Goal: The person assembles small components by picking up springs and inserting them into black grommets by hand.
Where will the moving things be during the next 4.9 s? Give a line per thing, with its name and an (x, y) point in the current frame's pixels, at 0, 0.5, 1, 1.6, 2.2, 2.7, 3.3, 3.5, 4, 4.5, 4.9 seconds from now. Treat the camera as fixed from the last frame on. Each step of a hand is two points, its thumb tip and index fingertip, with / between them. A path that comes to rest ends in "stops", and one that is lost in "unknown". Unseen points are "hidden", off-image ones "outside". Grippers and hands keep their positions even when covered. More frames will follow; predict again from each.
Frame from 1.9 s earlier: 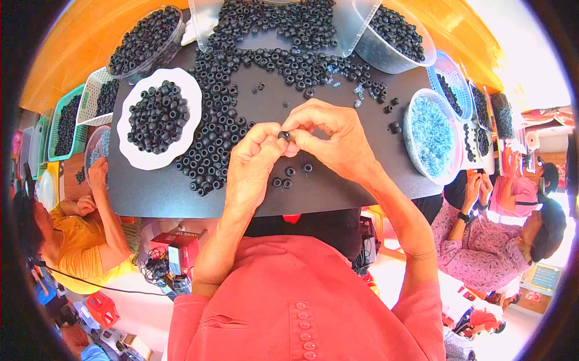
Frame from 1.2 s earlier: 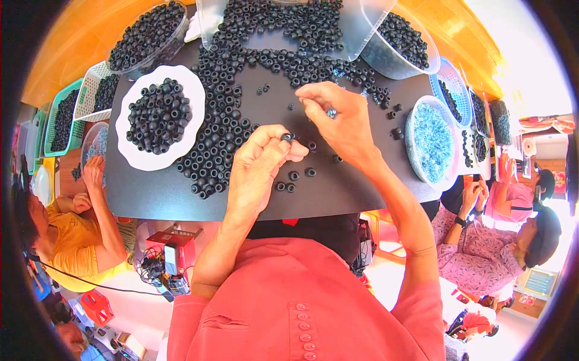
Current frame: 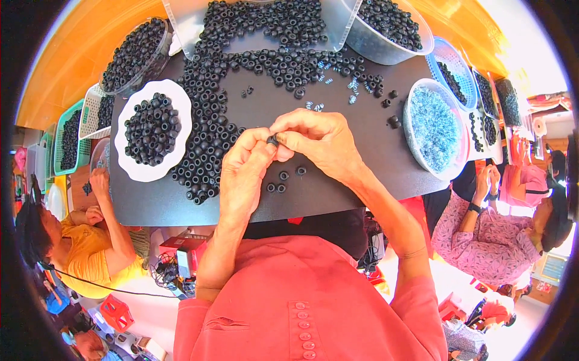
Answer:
black grommet: (272, 140) (275, 140) (276, 140) (275, 139) (278, 137) (276, 139) (278, 140) (279, 139) (277, 138) (277, 141) (286, 133)
right hand: (284, 136)/(277, 132) (287, 140)/(279, 133) (283, 142)/(278, 132) (281, 146)/(273, 129) (280, 147)/(274, 125) (289, 141)/(283, 133) (289, 139)/(283, 133) (288, 140)/(285, 132) (287, 139)/(279, 127) (283, 150)/(277, 129) (286, 148)/(278, 136)

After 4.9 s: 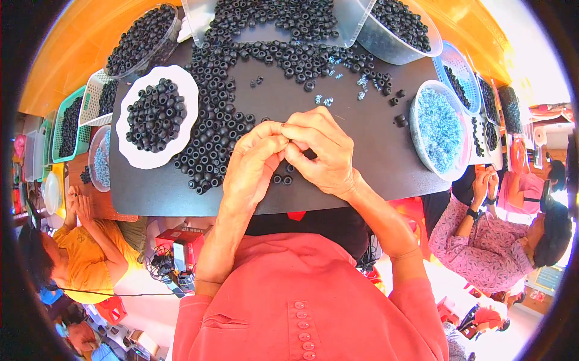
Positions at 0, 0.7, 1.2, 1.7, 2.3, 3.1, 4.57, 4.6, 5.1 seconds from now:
black grommet: (295, 126) (314, 112) hidden hidden hidden hidden hidden hidden hidden
black grommet: hidden hidden hidden hidden (265, 85) (283, 120) (293, 126) (292, 127) (291, 132)
left hand: (279, 139)/(291, 134) (268, 131)/(281, 126) (279, 138)/(293, 137) (284, 139)/(297, 141) (281, 137)/(295, 138) (279, 129)/(292, 118) (290, 131)/(300, 125) (290, 131)/(299, 124) (290, 142)/(290, 127)
right hand: (293, 141)/(286, 127) (314, 120)/(315, 104) (331, 49)/(323, 34) (287, 73)/(269, 70) (280, 88)/(269, 80) (293, 130)/(294, 119) (320, 115)/(318, 108) (318, 117)/(315, 111) (307, 135)/(305, 130)

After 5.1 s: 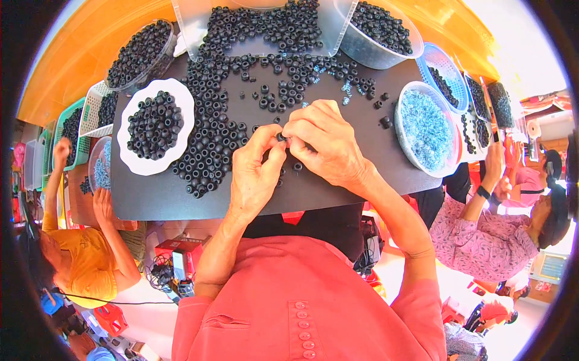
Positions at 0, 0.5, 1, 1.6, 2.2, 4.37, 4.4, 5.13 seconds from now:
black grommet: (280, 137) (279, 134) (281, 135) (273, 147) (268, 144) (288, 145) (288, 145) (327, 102)
left hand: (280, 146)/(279, 133) (277, 140)/(278, 127) (278, 141)/(285, 130) (269, 151)/(276, 146) (266, 149)/(273, 143) (279, 149)/(289, 144) (280, 149)/(289, 144) (272, 145)/(284, 139)
right hand: (295, 139)/(292, 134) (292, 137)/(289, 130) (287, 138)/(285, 129) (271, 92)/(265, 85) (278, 119)/(275, 112) (287, 154)/(284, 133) (287, 155)/(284, 133) (327, 107)/(328, 91)

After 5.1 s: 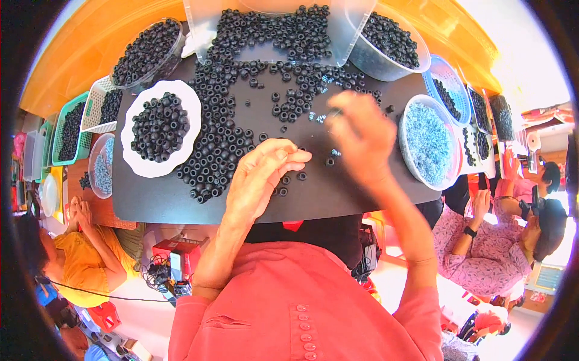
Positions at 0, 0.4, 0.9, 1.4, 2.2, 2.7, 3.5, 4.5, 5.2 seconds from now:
black grommet: hidden hidden (272, 95) (276, 145) (281, 150) (281, 147) (280, 150) (275, 153) (272, 149)
left hand: (278, 154)/(290, 148) (261, 151)/(275, 149) (267, 152)/(280, 148) (266, 144)/(278, 134) (275, 154)/(282, 145) (275, 150)/(283, 143) (278, 150)/(283, 146) (273, 157)/(278, 150) (269, 154)/(276, 148)
right hand: (334, 117)/(337, 101) (351, 64)/(351, 49) (276, 101)/(271, 91) (284, 149)/(279, 139) (326, 100)/(324, 93) (292, 144)/(288, 137) (288, 150)/(285, 142) (282, 96)/(275, 91) (279, 143)/(273, 140)

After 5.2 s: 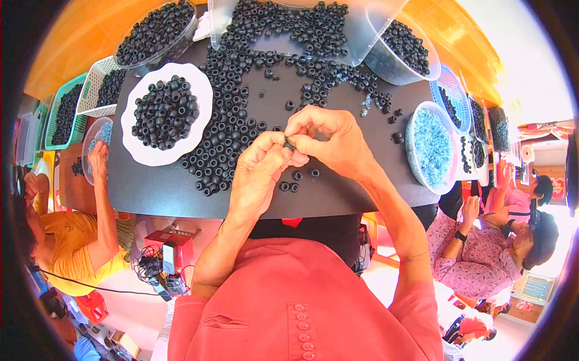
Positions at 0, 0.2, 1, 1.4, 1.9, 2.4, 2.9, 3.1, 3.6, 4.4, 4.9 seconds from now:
black grommet: (289, 144) (293, 145) (297, 148) (298, 150) (299, 150) (302, 151) (307, 146) (309, 147) hidden hidden hidden
black grommet: hidden hidden hidden hidden hidden hidden hidden hidden hidden (293, 136) (297, 154)
left hand: (285, 149)/(292, 143) (289, 150)/(297, 142) (295, 154)/(300, 145) (296, 157)/(299, 147) (298, 157)/(299, 148) (297, 155)/(306, 148) (298, 150)/(307, 146) (299, 152)/(308, 148) (298, 149)/(307, 150) (280, 142)/(296, 136) (291, 156)/(302, 149)
right hand: (296, 139)/(291, 134) (303, 145)/(297, 139) (311, 147)/(305, 139) (309, 151)/(306, 143) (306, 154)/(306, 142) (302, 160)/(302, 140) (307, 153)/(310, 134) (308, 155)/(311, 138) (347, 71)/(345, 61) (302, 146)/(295, 127) (318, 139)/(312, 134)

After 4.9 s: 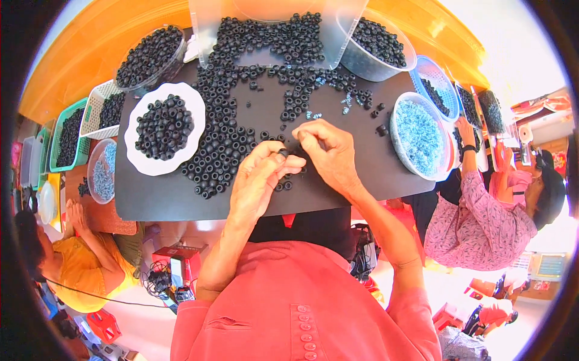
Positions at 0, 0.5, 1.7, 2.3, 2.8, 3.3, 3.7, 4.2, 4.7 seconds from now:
small blue spring: hidden hidden (325, 112) (290, 137) (284, 145) hidden hidden hidden hidden
right hand: (302, 139)/(296, 135) (321, 118)/(317, 111) (325, 115)/(325, 108) (297, 137)/(291, 135) (291, 144)/(286, 142) (290, 146)/(284, 144) (289, 154)/(284, 149) (256, 108)/(251, 100) (273, 128)/(274, 128)

